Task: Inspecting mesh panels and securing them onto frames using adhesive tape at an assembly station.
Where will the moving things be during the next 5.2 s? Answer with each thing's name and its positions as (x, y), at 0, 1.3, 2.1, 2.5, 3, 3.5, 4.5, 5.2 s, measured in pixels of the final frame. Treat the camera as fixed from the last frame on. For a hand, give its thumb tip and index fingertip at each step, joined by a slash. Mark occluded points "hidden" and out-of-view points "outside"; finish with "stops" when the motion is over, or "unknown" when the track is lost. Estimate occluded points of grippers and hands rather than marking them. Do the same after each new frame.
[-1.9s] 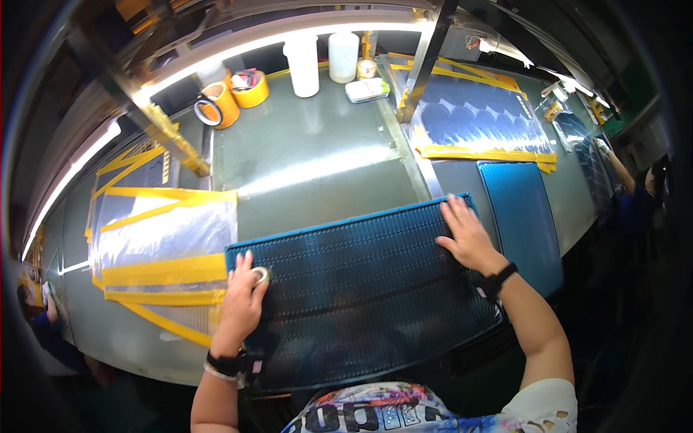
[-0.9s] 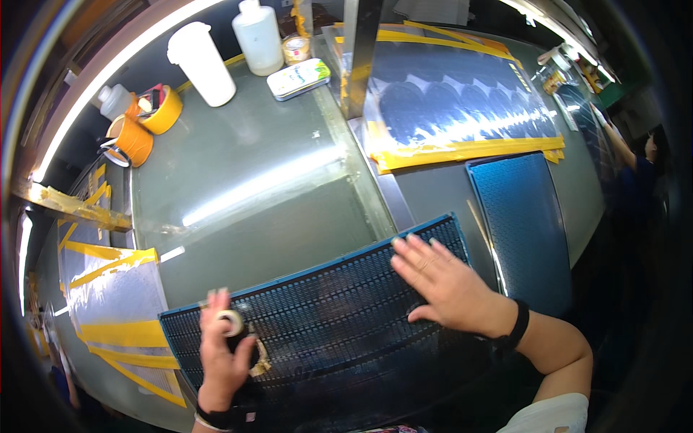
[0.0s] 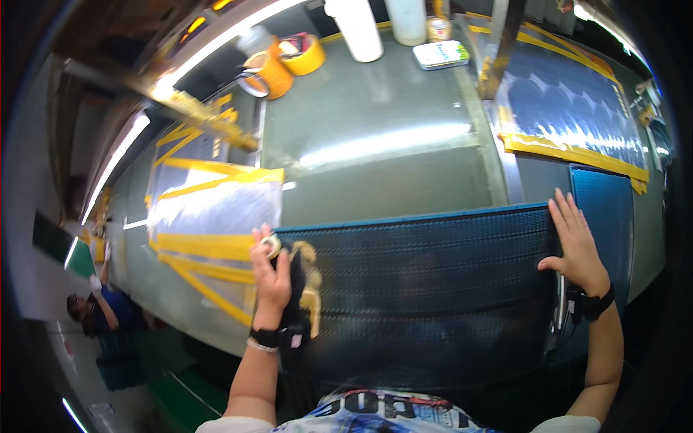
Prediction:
small roll of clear tape: (270, 247) (343, 263) (327, 339) (246, 368) (265, 357) (273, 356) (265, 343) (290, 319)
blue and black mesh panel: (422, 301) (397, 305) (404, 309) (391, 334) (394, 313) (377, 322) (422, 325) (427, 312)
left hand: (282, 255)/(273, 245) (356, 276)/(344, 262) (338, 347)/(328, 345) (258, 362)/(250, 366) (286, 354)/(274, 356) (299, 353)/(283, 356) (288, 342)/(258, 328) (318, 325)/(289, 303)
right hand: (539, 269)/(553, 202) (430, 337)/(438, 297) (425, 372)/(438, 338) (484, 385)/(481, 380) (394, 383)/(372, 371) (360, 390)/(344, 365) (543, 333)/(569, 306) (492, 340)/(520, 309)

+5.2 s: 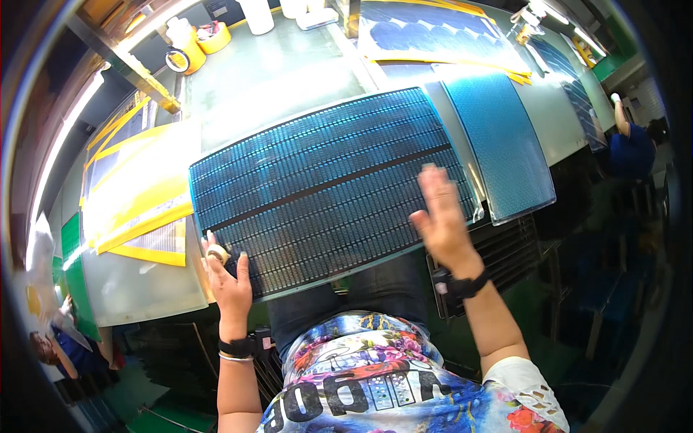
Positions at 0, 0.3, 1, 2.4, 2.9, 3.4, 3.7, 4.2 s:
small roll of clear tape: (218, 254) (220, 249) (301, 232) (314, 285) (319, 291) (304, 282) (310, 284) (304, 271)
left hand: (244, 255)/(213, 238) (244, 251)/(216, 237) (326, 244)/(302, 217) (306, 296)/(313, 291) (312, 306)/(316, 298) (308, 291)/(311, 290) (309, 295)/(313, 289) (307, 281)/(304, 284)
right hand: (412, 216)/(424, 177) (431, 203)/(444, 171) (386, 225)/(398, 188) (331, 270)/(322, 268) (327, 285)/(327, 284) (341, 258)/(344, 261) (326, 263)/(318, 269) (328, 257)/(332, 258)

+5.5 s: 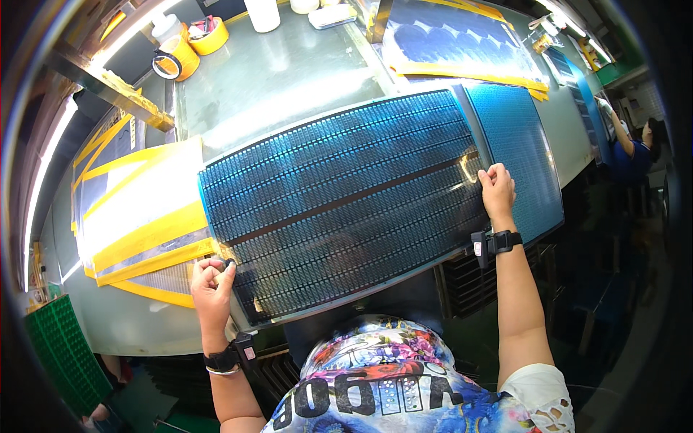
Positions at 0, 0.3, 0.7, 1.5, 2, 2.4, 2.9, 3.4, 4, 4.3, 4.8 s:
small roll of clear tape: (218, 266) (217, 270) (222, 269) (233, 272) (232, 273) (270, 300) (248, 314) (229, 311) (232, 308) (233, 309) (240, 309)
left hand: (232, 268)/(223, 286) (229, 268)/(223, 276) (232, 267)/(225, 269) (243, 269)/(234, 269) (237, 281)/(232, 279) (269, 310)/(276, 305) (262, 316)/(254, 324) (242, 308)/(229, 323) (240, 305)/(234, 316) (242, 303)/(235, 311) (247, 300)/(239, 308)
right hand: (479, 173)/(489, 175) (483, 172)/(491, 176) (485, 172)/(493, 177) (250, 255)/(254, 254) (247, 246)/(252, 241) (276, 265)/(282, 281) (415, 240)/(416, 243) (492, 200)/(496, 203) (492, 200)/(498, 201) (494, 200)/(499, 201) (440, 219)/(456, 215)

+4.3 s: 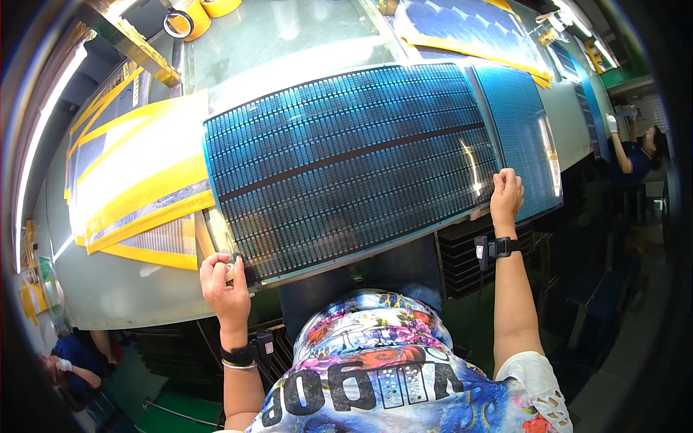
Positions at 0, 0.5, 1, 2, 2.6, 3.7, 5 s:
small roll of clear tape: (228, 270) (236, 269) (242, 268) (249, 274) (253, 285) (369, 267) (443, 237)
left hand: (239, 263)/(231, 272) (244, 260)/(236, 268) (251, 271)/(242, 267) (259, 283)/(256, 279) (265, 288)/(262, 288) (370, 276)/(371, 269) (441, 261)/(448, 240)
right hand: (495, 174)/(499, 177) (443, 185)/(459, 182) (258, 246)/(261, 243) (273, 281)/(256, 247) (462, 225)/(472, 189) (401, 279)/(386, 255) (490, 224)/(494, 202)

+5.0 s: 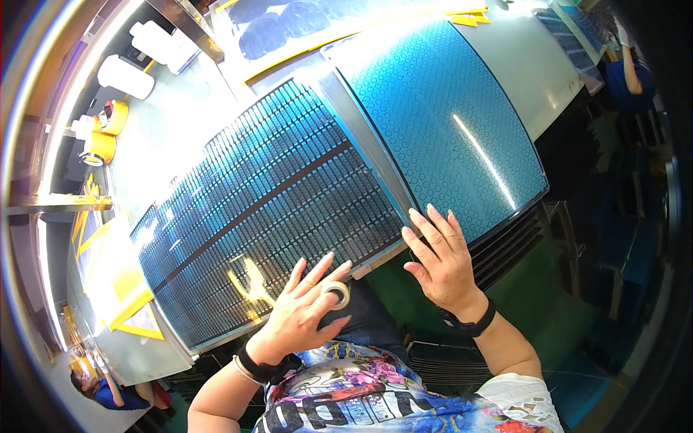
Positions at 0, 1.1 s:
small roll of clear tape: (336, 296) (175, 295)
blue and black mesh panel: (260, 208) (271, 226)
left hand: (342, 320)/(336, 301) (193, 298)/(175, 291)
right hand: (406, 265)/(408, 233) (421, 258)/(429, 225)

